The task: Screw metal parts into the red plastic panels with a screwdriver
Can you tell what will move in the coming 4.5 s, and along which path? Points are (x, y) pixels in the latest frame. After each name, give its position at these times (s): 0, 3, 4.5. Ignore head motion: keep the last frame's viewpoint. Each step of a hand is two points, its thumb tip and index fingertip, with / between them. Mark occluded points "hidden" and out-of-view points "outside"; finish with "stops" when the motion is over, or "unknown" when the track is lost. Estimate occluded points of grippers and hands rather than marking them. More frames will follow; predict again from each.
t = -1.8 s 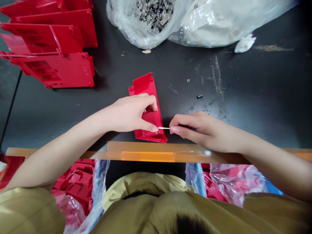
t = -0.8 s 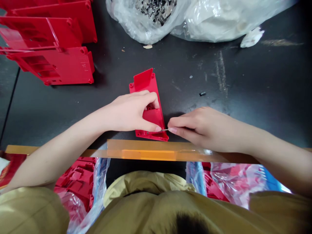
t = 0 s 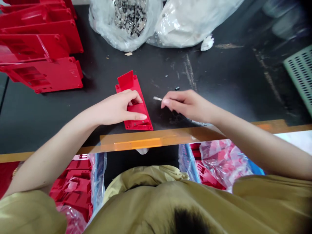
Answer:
red plastic panel: (134, 103) (48, 77) (30, 62)
left hand: (147, 116)/(140, 106) (68, 75)/(61, 59) (102, 71)/(103, 85)
right hand: (162, 105)/(163, 110) (204, 150)/(198, 141) (135, 26)/(139, 19)

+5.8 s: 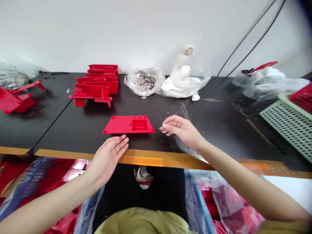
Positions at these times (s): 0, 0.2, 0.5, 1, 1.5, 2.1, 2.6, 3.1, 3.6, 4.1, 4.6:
red plastic panel: (129, 125) (129, 125) (128, 128) (130, 140) (147, 148) (151, 147) (152, 146) (152, 146) (152, 146) stops
small metal battery contact: (162, 129) (165, 122) (161, 108) (152, 112) (151, 111) (149, 110) (182, 106) (159, 132) stops
left hand: (118, 141)/(119, 143) (136, 156)/(136, 161) (140, 120)/(136, 115) (142, 125)/(133, 126) (147, 127)/(138, 131) (149, 133)/(141, 138) (148, 135)/(141, 139) stops
right hand: (162, 125)/(164, 125) (164, 119)/(164, 118) (161, 113)/(160, 112) (166, 113)/(166, 111) (152, 111)/(150, 107) (150, 110)/(150, 110) (178, 112)/(183, 104) (163, 132)/(160, 132) (162, 130)/(161, 133) (162, 129)/(161, 131) (163, 130)/(160, 131)

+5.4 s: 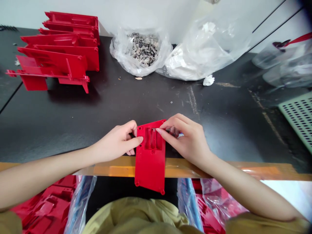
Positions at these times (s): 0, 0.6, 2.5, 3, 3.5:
screwdriver with translucent blue handle: (183, 131) (183, 131) hidden (182, 143) (182, 138)
left hand: (145, 137)/(136, 138) (153, 128)/(147, 130) (148, 136)/(147, 132) (149, 134)/(150, 131) (150, 134)/(150, 131)
right hand: (161, 128)/(162, 131) (178, 127)/(183, 120) unknown

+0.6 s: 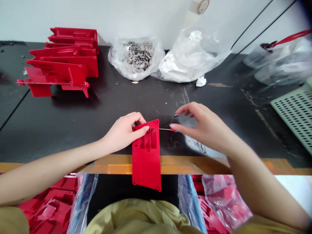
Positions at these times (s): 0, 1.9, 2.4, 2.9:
screwdriver with translucent blue handle: (175, 131) hidden (171, 138) (171, 134)
left hand: (148, 127)/(143, 129) (144, 135)/(143, 131) (144, 133)/(145, 130) (145, 133)/(146, 131)

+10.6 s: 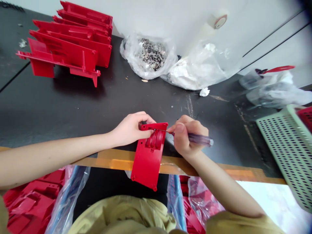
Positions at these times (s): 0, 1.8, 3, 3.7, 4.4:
screwdriver with translucent blue handle: (184, 136) (160, 121) (160, 121) (160, 121) (204, 109)
right hand: (172, 128)/(175, 136) (199, 60)/(203, 61) (155, 130)/(154, 131) (168, 115)/(166, 117) (192, 109)/(197, 108)

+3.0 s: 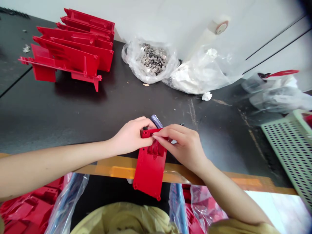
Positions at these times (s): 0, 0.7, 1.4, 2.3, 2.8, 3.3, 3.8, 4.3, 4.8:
screwdriver with translucent blue handle: (160, 126) (160, 126) (208, 116) (185, 141) (185, 141) (184, 143) (189, 141) (184, 138) (189, 141)
right hand: (157, 136)/(155, 138) (171, 121)/(168, 122) (195, 116)/(201, 114) (163, 130)/(171, 141) (162, 131)/(170, 140) (159, 133)/(166, 142) (176, 131)/(171, 140) (161, 128)/(170, 139) (185, 132)/(169, 145)

